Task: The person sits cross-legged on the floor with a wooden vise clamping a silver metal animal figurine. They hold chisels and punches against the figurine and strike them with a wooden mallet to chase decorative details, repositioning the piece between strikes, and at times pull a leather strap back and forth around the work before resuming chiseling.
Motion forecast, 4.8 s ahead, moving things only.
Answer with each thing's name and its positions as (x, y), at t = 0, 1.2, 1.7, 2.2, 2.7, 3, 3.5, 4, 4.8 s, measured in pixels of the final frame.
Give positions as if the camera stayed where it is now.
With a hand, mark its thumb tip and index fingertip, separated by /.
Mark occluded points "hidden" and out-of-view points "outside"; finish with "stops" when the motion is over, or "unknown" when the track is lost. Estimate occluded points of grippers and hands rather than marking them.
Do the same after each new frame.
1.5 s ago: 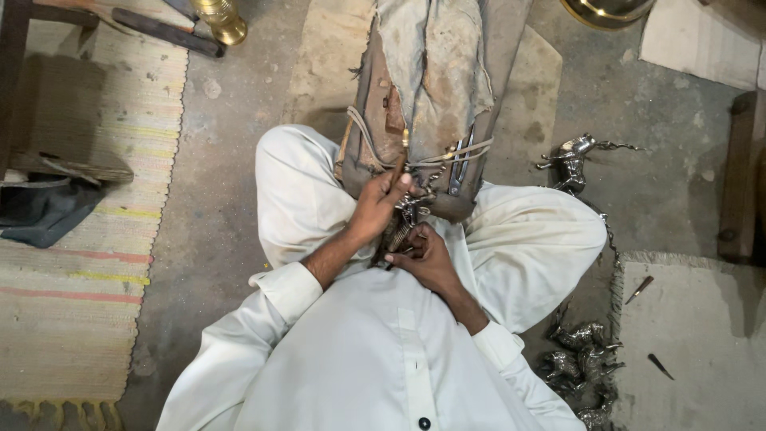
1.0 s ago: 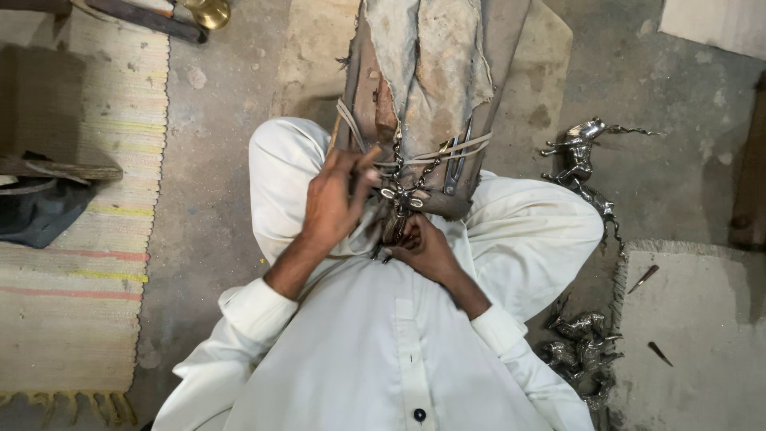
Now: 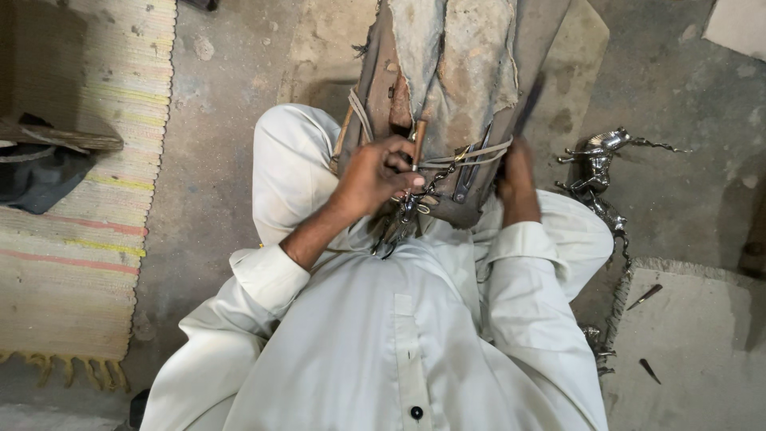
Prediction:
wooden-handled chisel: (418, 145) (437, 161) (436, 167) (431, 165) (431, 168) (427, 169) (416, 156) (422, 164) (425, 167)
flat dark wooden mallet: (525, 117) (538, 139) (535, 165) (542, 165) (549, 172) (544, 168) (526, 164) (533, 144) (538, 137)
left hand: (419, 178)/(416, 157) (428, 191)/(430, 166) (430, 196)/(430, 173) (427, 197)/(426, 171) (427, 202)/(424, 177) (425, 200)/(420, 176) (422, 182)/(412, 160) (426, 187)/(414, 166) (425, 189)/(417, 169)
right hand: (512, 117)/(495, 116) (534, 175)/(539, 142) (535, 183)/(538, 148) (533, 182)/(536, 148) (539, 181)/(535, 155) (538, 182)/(540, 154) (506, 191)/(513, 173) (529, 160)/(528, 135) (542, 163)/(540, 140)

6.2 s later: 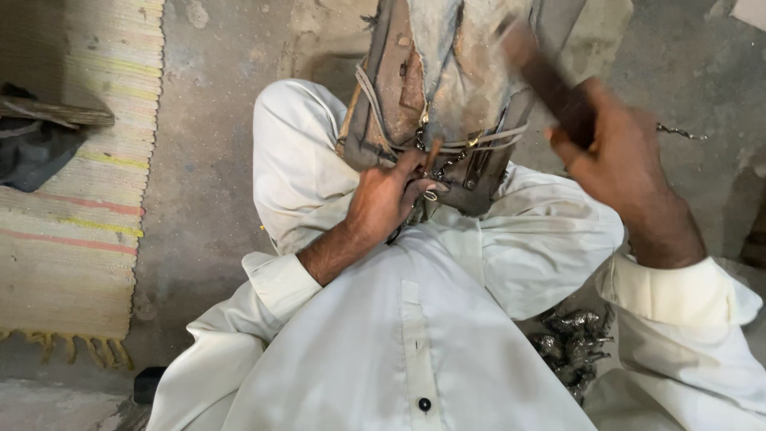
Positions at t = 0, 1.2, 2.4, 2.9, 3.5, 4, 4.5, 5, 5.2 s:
wooden-handled chisel: (431, 159) (447, 152) (444, 152) (437, 150) (441, 153) (438, 155) (383, 187) (385, 208) (364, 209)
flat dark wooden mallet: (570, 110) (558, 146) (580, 144) (575, 173) (563, 159) (567, 152) (573, 174) (452, 293) (452, 293)
left hand: (432, 181)/(421, 163) (435, 175)/(445, 153) (435, 182)/(439, 160) (434, 179)/(435, 158) (430, 183)/(436, 162) (432, 188)/(433, 165) (388, 183)/(392, 179) (396, 215)/(386, 201) (380, 214)/(385, 191)
right hand: (550, 141)/(558, 121) (538, 167)/(555, 145) (560, 164)/(579, 137) (555, 184)/(554, 160) (552, 172)/(561, 149) (548, 167)/(562, 145) (543, 193)/(557, 179) (500, 234)/(508, 216) (484, 226)/(489, 209)

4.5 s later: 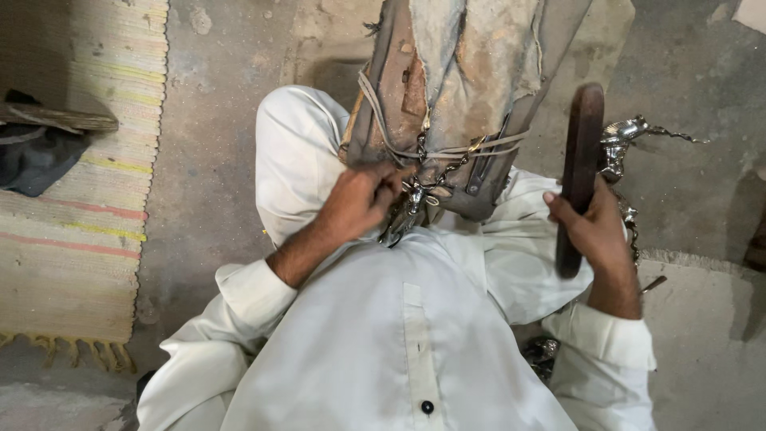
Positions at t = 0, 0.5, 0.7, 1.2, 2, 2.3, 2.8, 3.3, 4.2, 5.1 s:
silver antelope figurine: (409, 210) (416, 207) (410, 215) (430, 192) (462, 191) (469, 158) (462, 144) (468, 144) (445, 143) (587, 317)
wooden-handled chisel: (385, 192) (387, 212) (367, 213) (362, 162) (369, 140) (371, 132) (372, 144) (384, 154) (401, 150) (338, 159)
flat dark wooden mallet: (578, 180) (461, 270) stops
grey leather strap loop: (439, 154) (439, 154) (439, 154) (439, 154) (439, 154) (439, 154) (439, 154) (420, 167) (474, 162) (474, 162)
left hand: (391, 188)/(395, 183) (398, 220)/(389, 205) (383, 218)/(388, 195) (397, 170)/(368, 184) (432, 159)/(413, 172) (396, 139)/(399, 121) (398, 151)/(394, 131) (400, 168)/(401, 148) (417, 196)/(415, 149) (367, 180)/(363, 171)
right hand: (546, 197)/(560, 183) (504, 238)/(511, 220) (487, 230)/(492, 213) (453, 247)/(431, 215) (477, 264)/(452, 198) (461, 208)/(492, 172) (466, 192)/(482, 161) (464, 196)/(490, 169) (412, 203)/(482, 160) (546, 314)/(604, 335)

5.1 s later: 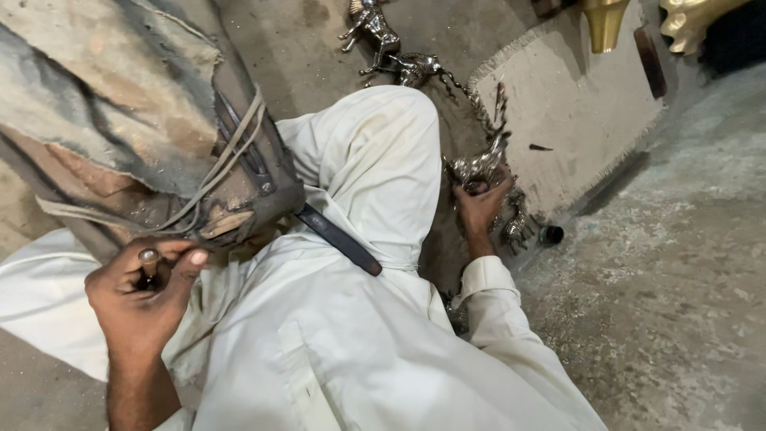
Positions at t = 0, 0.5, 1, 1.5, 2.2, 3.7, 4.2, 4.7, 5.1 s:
silver antelope figurine: (482, 162) (461, 200) hidden hidden hidden hidden hidden hidden hidden
silver antelope figurine: (414, 69) (414, 69) (414, 69) (426, 74) (394, 10) (162, 161) (107, 117) (131, 120) (146, 102)
wooden-handled chisel: (148, 263) (176, 261) (203, 255) (201, 249) hidden outside outside outside (78, 183)
left hand: (198, 250)/(186, 248) (220, 255)/(207, 244) (239, 248)/(228, 241) (237, 240)/(221, 232) (216, 212)/(200, 182) outside outside outside (60, 163)/(59, 139)
right hand: (458, 185)/(503, 162) (424, 216)/(459, 206) (418, 99)/(421, 90) (431, 70)/(410, 61) (408, 16)/outside (250, 98)/(204, 112) (206, 75)/(140, 59) (292, 170)/(277, 134) (286, 147)/(279, 131)

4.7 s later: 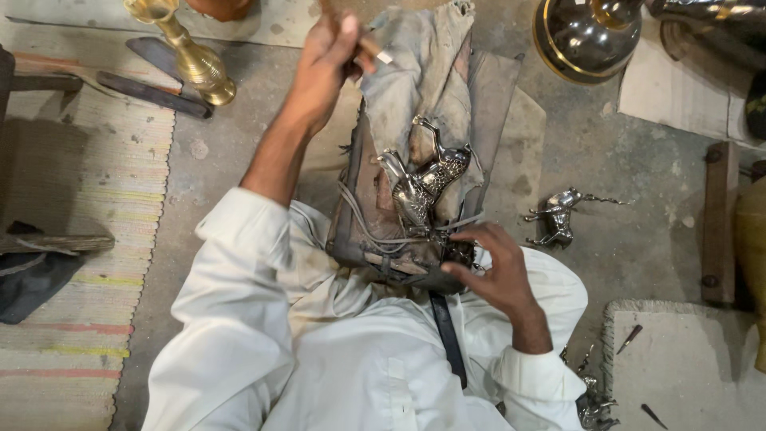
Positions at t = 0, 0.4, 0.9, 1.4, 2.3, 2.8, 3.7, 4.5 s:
silver antelope figurine: (429, 183) (431, 176) (433, 172) (433, 175) (423, 151) (423, 157) (420, 154) (414, 165)
wooden-handled chisel: (363, 41) (346, 187) (306, 154) (306, 157) (305, 176) stops
grey leather strap loop: (401, 241) (401, 241) (401, 241) (401, 241) (401, 236) (398, 253) (434, 200) (441, 216)
left hand: (351, 22)/(363, 38) (351, 173)/(355, 162) (305, 128)/(311, 140) (300, 129)/(305, 141) (359, 241)/(365, 226) (377, 276)/(364, 255) (409, 204)/(389, 173) (393, 204)/(356, 164)
right hand: (448, 265)/(459, 237) (451, 249)/(454, 236) (452, 244)/(455, 233) (451, 246)/(454, 234) (445, 221)/(450, 211) (420, 251)/(425, 232) (478, 204)/(488, 208) (495, 208)/(504, 207)

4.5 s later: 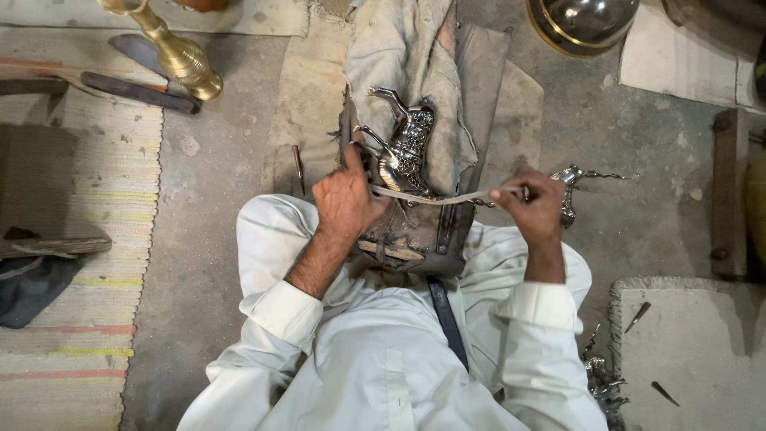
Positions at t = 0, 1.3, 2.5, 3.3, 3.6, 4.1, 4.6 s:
silver antelope figurine: (408, 150) (415, 182) (429, 171) (432, 167) (436, 162) (439, 164) (436, 171)
grey leather strap loop: (437, 200) (426, 243) (421, 240) stops
left hand: (389, 192)/(349, 152) (395, 201)/(371, 175) (401, 188)/(373, 147) (409, 181)/(381, 137) (411, 176)/(384, 134) (415, 176)/(385, 134) (408, 187)/(379, 147)
right hand: (494, 190)/(503, 189) (473, 235)/(474, 233) (481, 259)/(490, 212) (563, 207)/(559, 195) (595, 231)/(584, 229) (589, 306)/(565, 318) (639, 427)/outside

